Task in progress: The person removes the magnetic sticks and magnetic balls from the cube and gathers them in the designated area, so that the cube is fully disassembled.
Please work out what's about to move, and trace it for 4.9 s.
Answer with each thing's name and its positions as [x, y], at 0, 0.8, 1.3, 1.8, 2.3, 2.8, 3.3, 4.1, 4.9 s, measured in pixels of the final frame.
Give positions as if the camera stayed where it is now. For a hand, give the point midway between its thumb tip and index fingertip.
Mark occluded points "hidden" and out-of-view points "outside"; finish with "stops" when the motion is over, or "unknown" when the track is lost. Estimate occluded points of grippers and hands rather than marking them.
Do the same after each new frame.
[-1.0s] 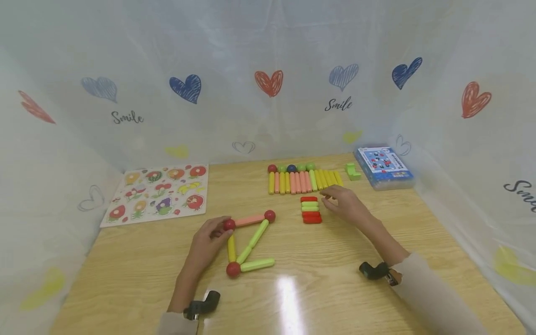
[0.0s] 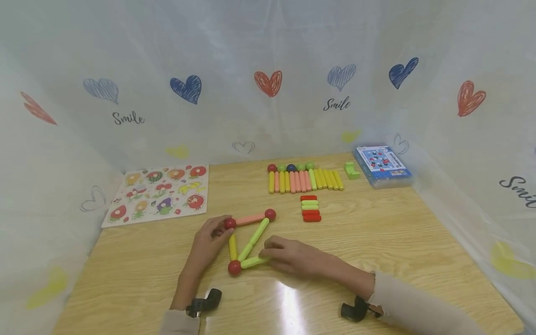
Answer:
long light green magnetic stick: [256, 261] [282, 232] [306, 198] [335, 173] [347, 172] [344, 177] stops
red magnetic ball: [270, 214] [270, 214] [270, 214] [270, 214] [270, 214] [270, 214] [270, 214] [271, 217] [280, 212]
right hand: [263, 263] [288, 237] [313, 204] [340, 179] [349, 176] [346, 182] [330, 188] [265, 223] [273, 216]

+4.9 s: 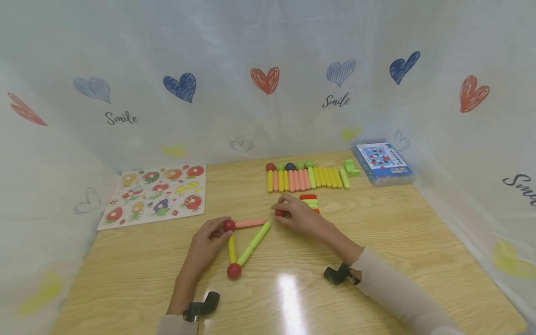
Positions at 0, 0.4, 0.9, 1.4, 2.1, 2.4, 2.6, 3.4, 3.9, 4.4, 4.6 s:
red magnetic ball: [279, 212] [308, 177] [323, 159] [319, 160] stops
long pink magnetic stick: [250, 223] [250, 223] [250, 223] [250, 223] [250, 223] [250, 223] [250, 223] [245, 221] [253, 218] [261, 193] [260, 186]
right hand: [272, 216] [303, 177] [321, 159] [318, 159] [316, 161] [297, 177] [278, 196] [249, 222] [254, 219] [262, 195] [260, 192]

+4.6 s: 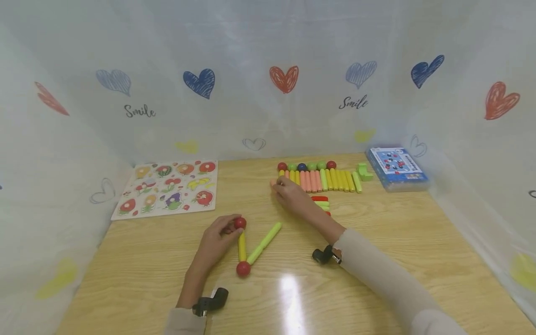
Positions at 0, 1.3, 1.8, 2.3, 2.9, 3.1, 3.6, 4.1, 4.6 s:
long light green magnetic stick: [271, 235] [270, 237] [275, 243] [275, 217] [268, 187] [268, 182] stops
short light green magnetic stick: [255, 255] [255, 255] [255, 255] [255, 255] [255, 255] [255, 255] [255, 255] [255, 255] [259, 266]
right hand: [272, 191] [275, 230] [280, 244] [278, 223] [266, 196] [265, 190] [264, 190] [256, 248] [261, 269]

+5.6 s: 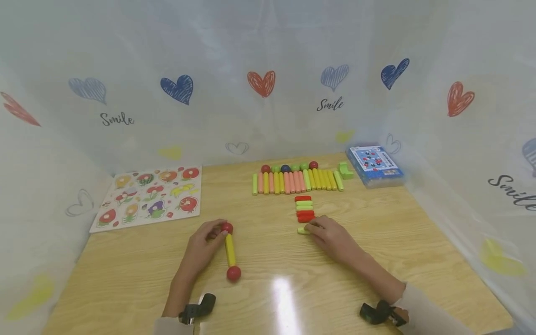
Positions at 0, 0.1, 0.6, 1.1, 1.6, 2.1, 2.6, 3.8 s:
red magnetic ball: [234, 274] [234, 275] [244, 266] [256, 227] [258, 231] [290, 196] [320, 158] [322, 164]
long yellow magnetic stick: [230, 250] [230, 252] [232, 246] [235, 231] stops
red magnetic ball: [227, 228] [227, 229] [220, 229] [213, 234] stops
left hand: [223, 230] [223, 230] [219, 227] [216, 234] stops
right hand: [305, 235] [307, 233] [297, 234] [253, 233] [248, 234] [283, 198] [318, 159] [320, 161]

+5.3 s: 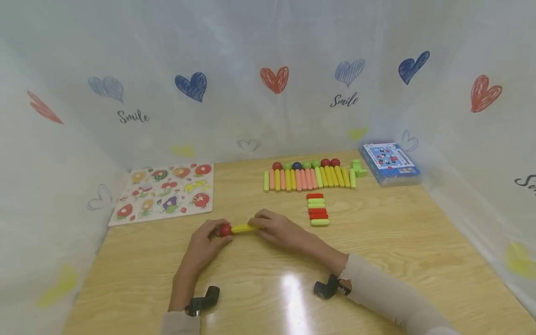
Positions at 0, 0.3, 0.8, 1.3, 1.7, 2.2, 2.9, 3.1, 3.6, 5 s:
long yellow magnetic stick: [245, 228] [249, 232] [257, 199] [259, 182] stops
red magnetic ball: [224, 230] [226, 230] [226, 230] [225, 229] [226, 229] [229, 227] [234, 220] [237, 213] [248, 197] [261, 168]
left hand: [227, 234] [226, 233] [227, 233] [227, 233] [227, 233] [225, 231] [224, 220] [226, 214] [235, 203] [251, 178]
right hand: [250, 232] [253, 235] [257, 204] [253, 189] [255, 189] [234, 223] [230, 224] [233, 216] [245, 199] [258, 170]

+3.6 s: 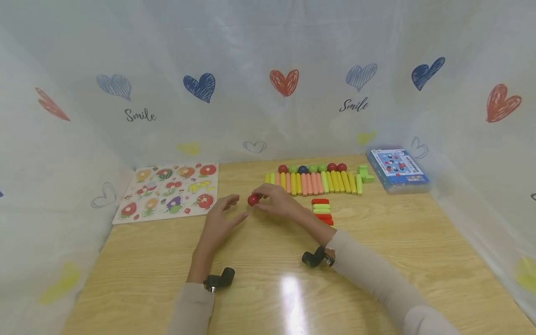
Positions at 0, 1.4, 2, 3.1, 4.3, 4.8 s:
long yellow magnetic stick: [267, 180] [267, 180] [265, 182] [251, 185] [251, 184] [261, 186]
red magnetic ball: [253, 200] [267, 171] [268, 168] [247, 170] [247, 171] [260, 172]
left hand: [240, 206] [256, 181] [260, 179] [243, 192] [238, 225] [238, 226]
right hand: [250, 202] [264, 173] [264, 169] [287, 190] [254, 196] [262, 199]

